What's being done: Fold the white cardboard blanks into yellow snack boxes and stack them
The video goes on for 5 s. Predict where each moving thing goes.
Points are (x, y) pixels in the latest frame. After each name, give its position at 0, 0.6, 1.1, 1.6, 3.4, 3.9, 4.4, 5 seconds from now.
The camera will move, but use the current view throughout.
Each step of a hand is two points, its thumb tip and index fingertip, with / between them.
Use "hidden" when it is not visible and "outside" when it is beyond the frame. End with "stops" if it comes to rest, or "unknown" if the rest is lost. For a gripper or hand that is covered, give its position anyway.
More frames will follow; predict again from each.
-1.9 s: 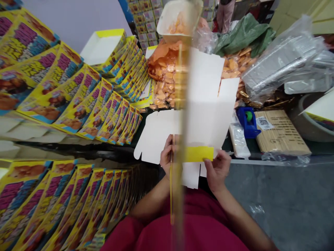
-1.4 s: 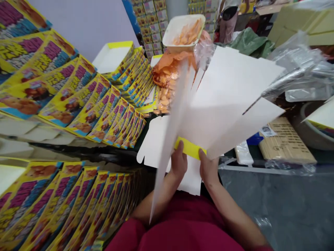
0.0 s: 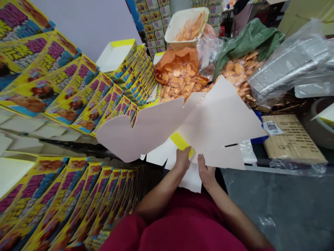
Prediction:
white and yellow cardboard snack box: (201, 129) (201, 134) (188, 134) (184, 142) (191, 137) (193, 139) (190, 137) (190, 143)
left hand: (192, 147)/(190, 144) (183, 137)/(182, 137) (185, 150)/(185, 146) (172, 149)/(165, 140) (181, 165)/(172, 138) (187, 166)/(179, 142) (187, 154)/(179, 140) (178, 167)/(182, 162)
right hand: (200, 155)/(199, 148) (210, 151)/(212, 142) (186, 159)/(189, 149) (208, 151)/(209, 150) unknown

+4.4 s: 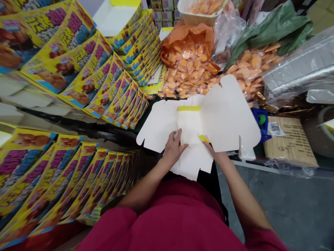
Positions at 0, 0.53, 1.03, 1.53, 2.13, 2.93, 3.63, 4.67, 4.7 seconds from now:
white and yellow cardboard snack box: (191, 128) (191, 133) (186, 128) (188, 127) (189, 123) (187, 125) (191, 151) (201, 151) (201, 151)
left hand: (186, 144)/(179, 130) (176, 156)/(181, 151) (179, 152)/(183, 146) (183, 144)/(184, 146) (184, 138)/(180, 127) (196, 144)/(191, 149) (162, 128)/(180, 119) (193, 153)/(189, 144) (192, 153)/(189, 143)
right hand: (203, 142)/(206, 136) (209, 136)/(210, 143) (199, 142)/(200, 138) (210, 139)/(206, 141) (204, 140)/(202, 135) (203, 148)/(205, 144) (209, 140)/(208, 138) (202, 134)/(202, 130) (202, 134)/(203, 130)

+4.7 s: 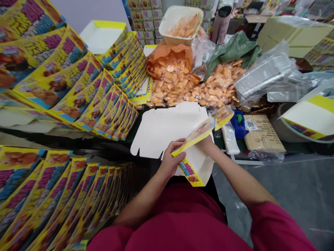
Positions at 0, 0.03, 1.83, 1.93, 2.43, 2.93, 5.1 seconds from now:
white and yellow cardboard snack box: (194, 153) (194, 153) (110, 139) (2, 166) outside outside hidden
white and yellow cardboard snack box: (175, 125) (175, 125) (175, 125) (175, 125) (175, 125) (175, 125) (191, 126)
left hand: (187, 154)/(182, 147) (186, 154)/(182, 146) (99, 193)/(118, 172) (102, 191)/(118, 173) (107, 189)/(119, 176) (126, 155)/(132, 151) unknown
right hand: (193, 138)/(193, 134) (193, 137)/(193, 134) (155, 170)/(154, 165) (77, 194)/(91, 176) outside (177, 165)/(173, 148) (201, 151)/(198, 149)

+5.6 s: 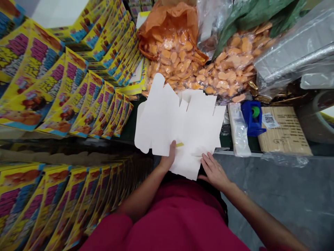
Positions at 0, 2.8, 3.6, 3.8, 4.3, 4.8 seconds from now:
white and yellow cardboard snack box: (192, 132) (200, 134) (203, 141) (204, 144) (197, 137) (183, 142)
left hand: (174, 143)/(171, 138) (182, 139)/(178, 134) (186, 144)/(183, 140) (184, 144)/(183, 142) (159, 122)/(157, 117) (182, 157)/(181, 156)
right hand: (199, 174)/(197, 163) (187, 155)/(192, 147) (189, 156)/(191, 146) (185, 157)/(189, 147) (220, 153)/(222, 145) unknown

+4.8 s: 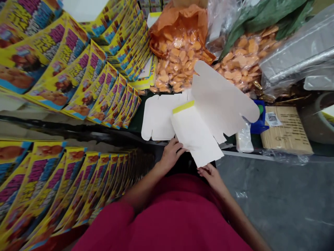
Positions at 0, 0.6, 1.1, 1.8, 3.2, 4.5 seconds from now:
white and yellow cardboard snack box: (192, 127) (197, 127) (195, 125) (194, 124) (192, 121) (185, 118)
left hand: (186, 149)/(185, 148) (182, 144)/(180, 149) (186, 146)/(188, 145) (183, 156)/(187, 149) (192, 144)/(189, 136) (186, 138)/(179, 131)

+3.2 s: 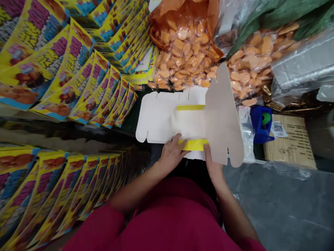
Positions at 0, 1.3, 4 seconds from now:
white and yellow cardboard snack box: (192, 125) (184, 122) (147, 193)
left hand: (190, 151)/(187, 142) (184, 145)/(177, 135) unknown
right hand: (206, 150)/(208, 142) (203, 146)/(206, 138) (196, 213)/(183, 209)

